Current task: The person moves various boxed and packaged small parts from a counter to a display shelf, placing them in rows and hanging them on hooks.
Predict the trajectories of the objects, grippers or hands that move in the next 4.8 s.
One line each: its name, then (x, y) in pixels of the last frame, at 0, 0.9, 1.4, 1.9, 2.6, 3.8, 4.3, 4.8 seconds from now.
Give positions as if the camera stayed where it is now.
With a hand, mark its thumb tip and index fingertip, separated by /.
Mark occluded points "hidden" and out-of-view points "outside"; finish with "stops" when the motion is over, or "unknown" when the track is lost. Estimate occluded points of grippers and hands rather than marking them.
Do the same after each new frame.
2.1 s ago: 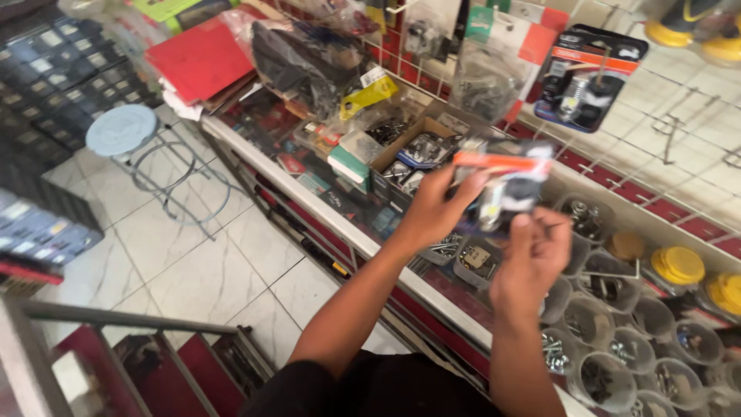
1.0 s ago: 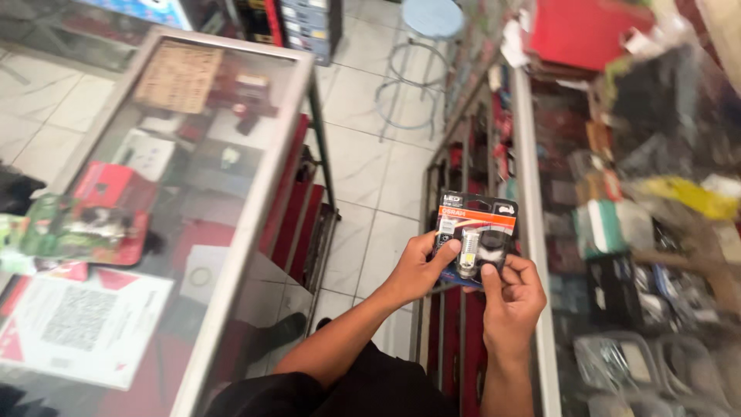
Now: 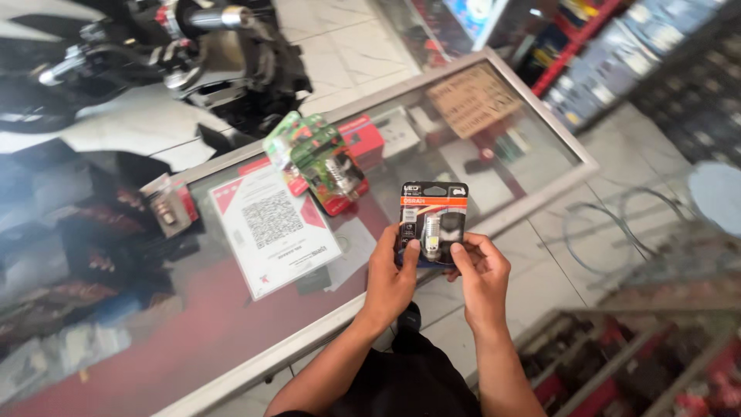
Osram LED bulb blister pack, black with orange stripe: (433, 224) (340, 140) (338, 133) (340, 132) (383, 99) stops
left hand: (415, 242)/(411, 227) (415, 214)/(388, 186) (412, 213)/(397, 184) (406, 208)/(391, 183) (416, 211)/(406, 185) (564, 277)/(581, 256) outside/(706, 412) outside
right hand: (454, 244)/(452, 238) (368, 141)/(367, 141) (365, 135)/(369, 129) (364, 145)/(361, 131) (411, 162)/(406, 144) (581, 297)/(593, 282) outside outside

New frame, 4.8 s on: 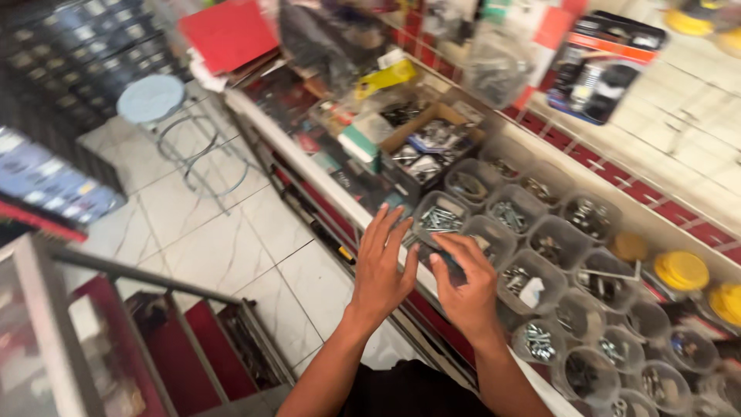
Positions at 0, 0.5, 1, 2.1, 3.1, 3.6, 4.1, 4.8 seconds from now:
Osram LED bulb blister pack, black with orange stripe: (600, 72) (600, 72) (641, 49) (621, 108) (395, 252) (332, 266) (241, 280) (99, 357)
left hand: (414, 247)/(410, 220) (532, 183)/(541, 147) (660, 61)/(662, 49) (647, 60)/(640, 22) (387, 269)/(394, 285) (323, 285)/(334, 294) (227, 302)/(247, 306) (68, 398)/(79, 386)
right hand: (435, 256)/(436, 234) (538, 197)/(569, 169) (612, 114)/(681, 79) (606, 148)/(610, 135) (409, 262)/(406, 263) (339, 272)/(336, 271) (243, 290)/(242, 290) (103, 362)/(105, 366)

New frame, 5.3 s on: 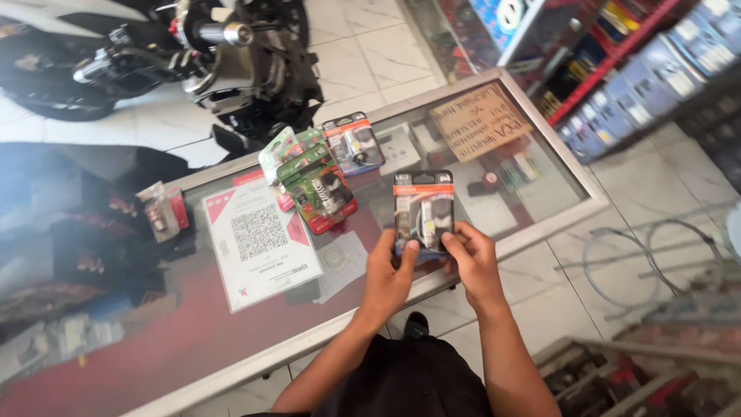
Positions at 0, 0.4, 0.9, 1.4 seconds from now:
Osram LED bulb blister pack, black with orange stripe: (424, 213) (392, 137) (345, 95) (347, 99)
left hand: (414, 244)/(412, 242) (387, 211)/(363, 179) (375, 186)/(365, 163) (372, 169)/(355, 153)
right hand: (445, 234)/(438, 234) (413, 157)/(411, 162) (366, 107)/(364, 115) (368, 108)/(366, 118)

